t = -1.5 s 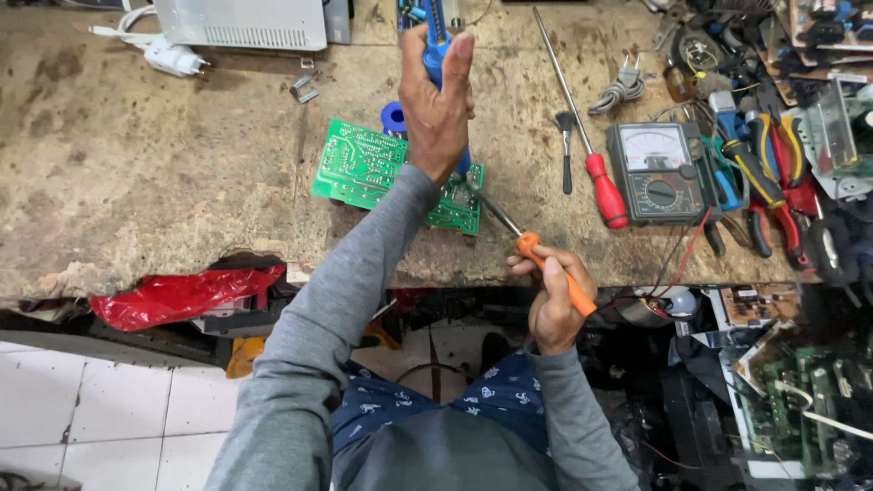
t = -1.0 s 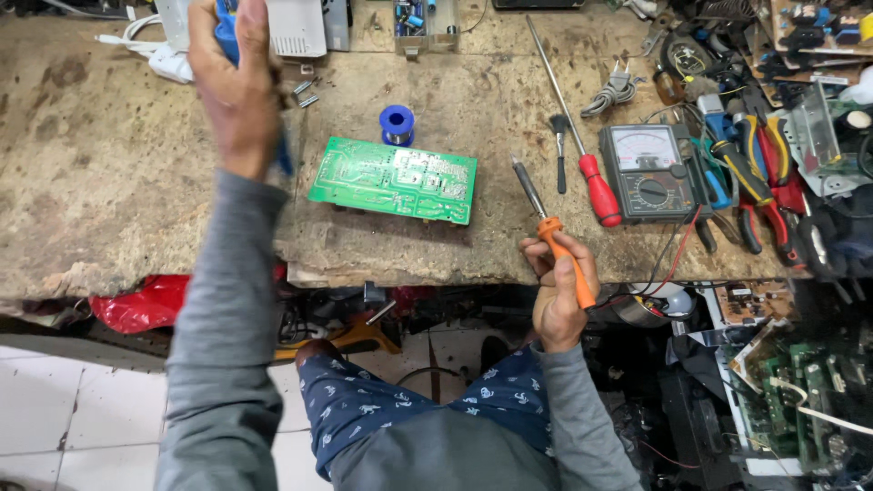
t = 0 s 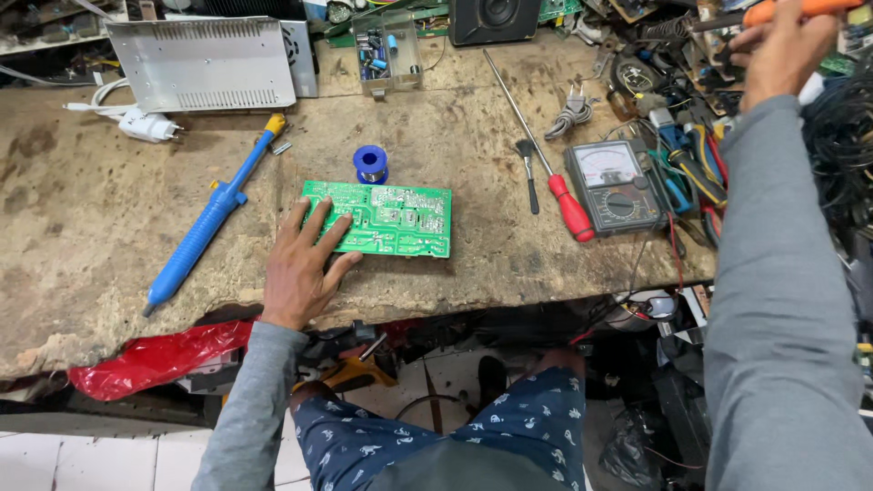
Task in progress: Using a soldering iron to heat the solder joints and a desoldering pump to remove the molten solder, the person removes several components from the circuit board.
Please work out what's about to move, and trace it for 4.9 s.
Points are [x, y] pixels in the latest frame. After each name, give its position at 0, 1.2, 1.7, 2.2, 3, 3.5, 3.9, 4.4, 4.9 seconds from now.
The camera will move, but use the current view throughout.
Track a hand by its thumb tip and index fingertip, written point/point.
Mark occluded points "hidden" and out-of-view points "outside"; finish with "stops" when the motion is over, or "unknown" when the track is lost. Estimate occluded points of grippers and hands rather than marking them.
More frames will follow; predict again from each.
orange-handled soldering iron: [764, 14] [704, 36] stops
green and beige circuit board: [375, 220] [376, 198] [381, 243] stops
small green capacitor: hidden hidden [461, 177] [452, 165] [438, 144] [428, 143] stops
left hand: [358, 256]/[348, 217] [311, 220]/[288, 185] [324, 278]/[331, 245] [323, 279]/[331, 248] [317, 276]/[330, 245] stops
right hand: outside/[770, 13] [463, 196]/[464, 192] [491, 196]/[487, 187] [438, 163]/[431, 153] [431, 149]/[441, 135] [430, 148]/[429, 136] stops

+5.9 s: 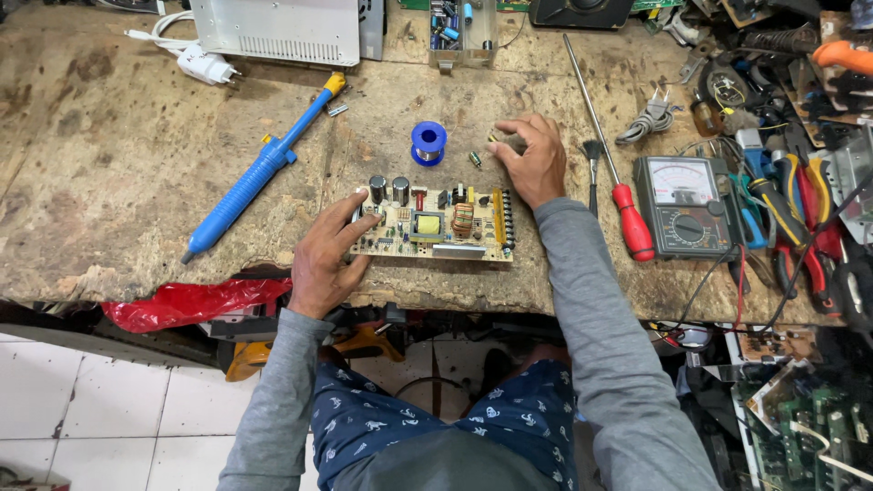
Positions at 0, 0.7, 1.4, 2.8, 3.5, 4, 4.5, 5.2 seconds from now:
small green capacitor: [475, 158] [498, 133] [500, 128] [497, 143] stops
left hand: [363, 247]/[382, 221] [363, 247]/[380, 221] [361, 247]/[382, 221] [368, 247]/[382, 221] [371, 230]/[369, 200] [379, 182]/[373, 170] [367, 192]/[365, 168] [369, 195]/[364, 169]
right hand: [492, 144]/[499, 125] [498, 138]/[504, 128] [504, 133]/[504, 119] [509, 156]/[511, 147] [509, 246]/[506, 219] [498, 208]/[509, 182] [870, 107]/[815, 113] [499, 227]/[505, 195]

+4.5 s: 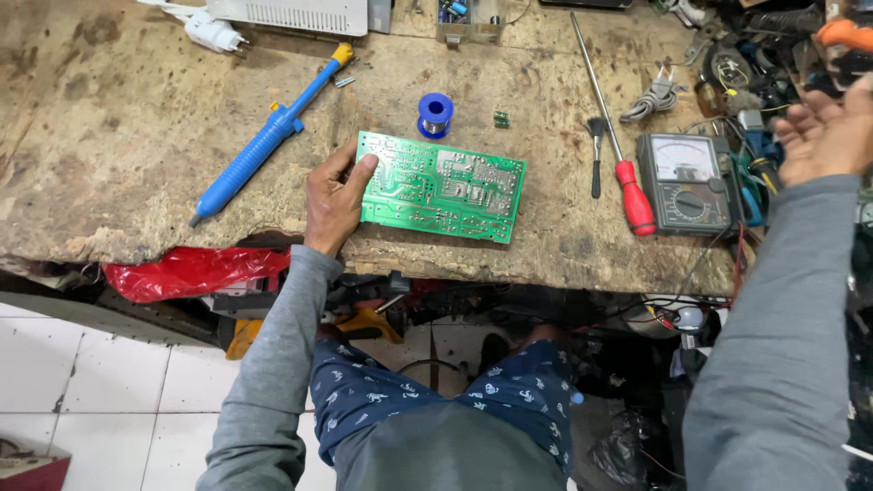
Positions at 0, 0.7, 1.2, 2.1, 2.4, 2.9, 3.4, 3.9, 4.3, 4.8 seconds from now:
orange-handled soldering iron: [835, 31] [835, 31] [835, 31] [818, 142] [554, 158] [548, 163] [567, 219] [581, 228] [574, 223] [569, 224]
blue solder spool: [435, 116] [435, 116] [435, 116] [379, 94] [442, 209] [427, 170] [447, 205] [452, 206] stops
left hand: [371, 158]/[370, 135] [373, 162]/[368, 137] [377, 164]/[362, 130] [407, 81]/[388, 79] [476, 238]/[473, 207] [452, 183]/[434, 156] [453, 213]/[455, 186] stops
right hand: [869, 82]/[815, 91] [500, 198]/[507, 167] [856, 69]/[822, 89] [848, 201]/[804, 158] [513, 217]/[532, 195] [514, 197]/[522, 188] [564, 258]/[560, 237] [610, 232]/[598, 226] [600, 228]/[591, 220] [590, 231]/[587, 220]

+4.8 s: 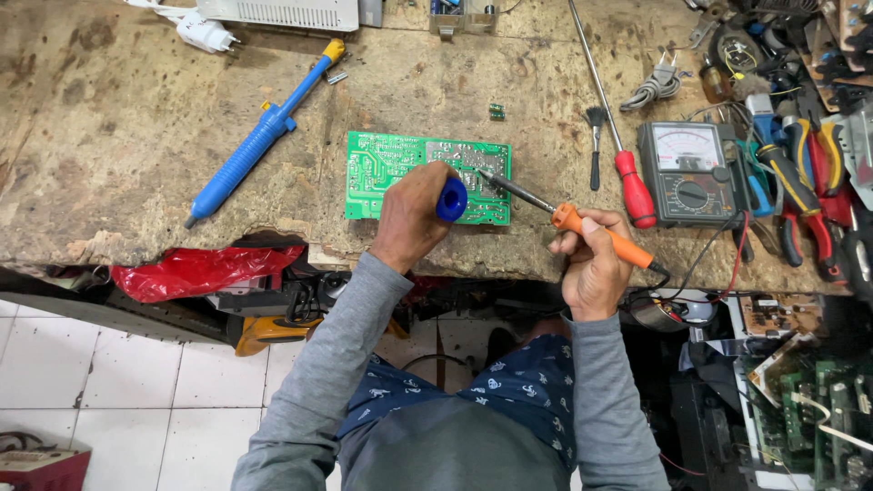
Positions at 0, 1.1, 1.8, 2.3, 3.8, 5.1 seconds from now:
blue desoldering pump: [262, 135] [262, 135] [262, 135] [262, 135] [431, 236] [395, 104]
orange-handled soldering iron: [566, 217] [562, 218] [585, 218] [591, 219] [612, 195] [575, 201]
blue solder spool: [450, 199] [454, 195] [437, 174] [305, 138] stops
left hand: [449, 204]/[454, 184] [455, 200]/[457, 179] [449, 180]/[437, 159] [338, 158]/[250, 89] [439, 267]/[429, 225] [372, 104]/[387, 67]
right hand: [589, 223]/[586, 213] [583, 229]/[581, 215] [605, 235]/[607, 218] [610, 236]/[612, 218] [652, 205]/[631, 196] [610, 199]/[589, 202]

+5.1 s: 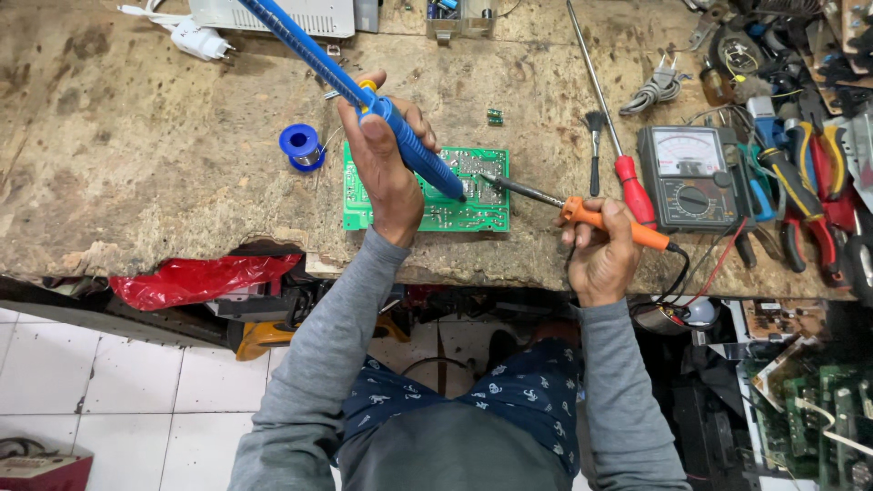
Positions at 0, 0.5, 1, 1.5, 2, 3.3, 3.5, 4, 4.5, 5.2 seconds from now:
blue desoldering pump: [389, 120] [398, 109] [416, 82] [431, 85] [377, 89] [413, 259] [413, 256] [415, 261] [350, 160] [448, 55]
orange-handled soldering iron: [574, 210] [572, 206] [573, 205] [572, 206] [620, 214] [561, 232] [563, 235] [560, 234] [561, 226] [565, 224]
left hand: [366, 118]/[382, 79] [375, 112]/[386, 63] [395, 83]/[405, 42] [420, 83]/[417, 42] [358, 78]/[366, 41] [433, 270]/[410, 213] [434, 268]/[409, 211] [436, 269]/[411, 213] [330, 145]/[353, 103] [415, 14]/[440, 6]
right hand: [610, 207]/[589, 210] [603, 200]/[586, 205] [604, 199]/[587, 203] [603, 200]/[586, 206] [663, 225]/[637, 216] [598, 239]/[576, 233] [601, 243]/[578, 235] [591, 240]/[571, 234] [593, 228]/[575, 224] [598, 225]/[576, 228]

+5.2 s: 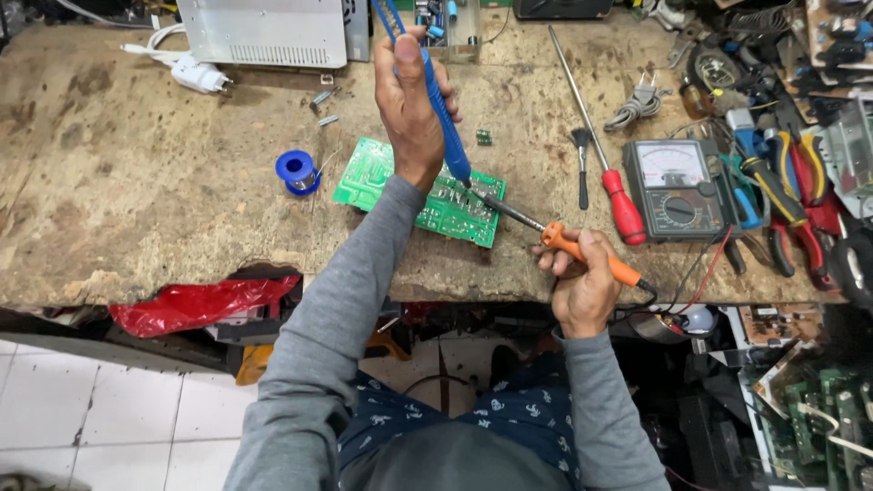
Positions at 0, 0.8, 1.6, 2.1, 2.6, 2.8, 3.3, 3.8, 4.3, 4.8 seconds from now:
blue desoldering pump: [428, 85] [448, 82] [231, 139] [250, 176] stops
orange-handled soldering iron: [555, 236] [557, 237] [568, 228] [530, 189] [555, 191] [560, 189] [829, 121] outside [799, 27] [799, 27]
green and beige circuit board: [420, 192] [420, 192] [420, 192] [417, 196] [432, 199] [432, 202] [410, 220] stops
left hand: [400, 45]/[424, 36] [441, 54]/[449, 63] [268, 141]/[231, 130] [456, 191]/[432, 157] [469, 195]/[454, 150] [454, 200]/[447, 163] [440, 248]/[437, 205] [454, 267]/[434, 218] stops
right hand: [587, 236]/[567, 239] [590, 238]/[567, 241] [578, 254]/[573, 232] [478, 229]/[514, 189] [507, 224]/[537, 190] [511, 221]/[546, 190] outside/[813, 122] outside [773, 37]/[754, 63] [463, 242]/[467, 228]

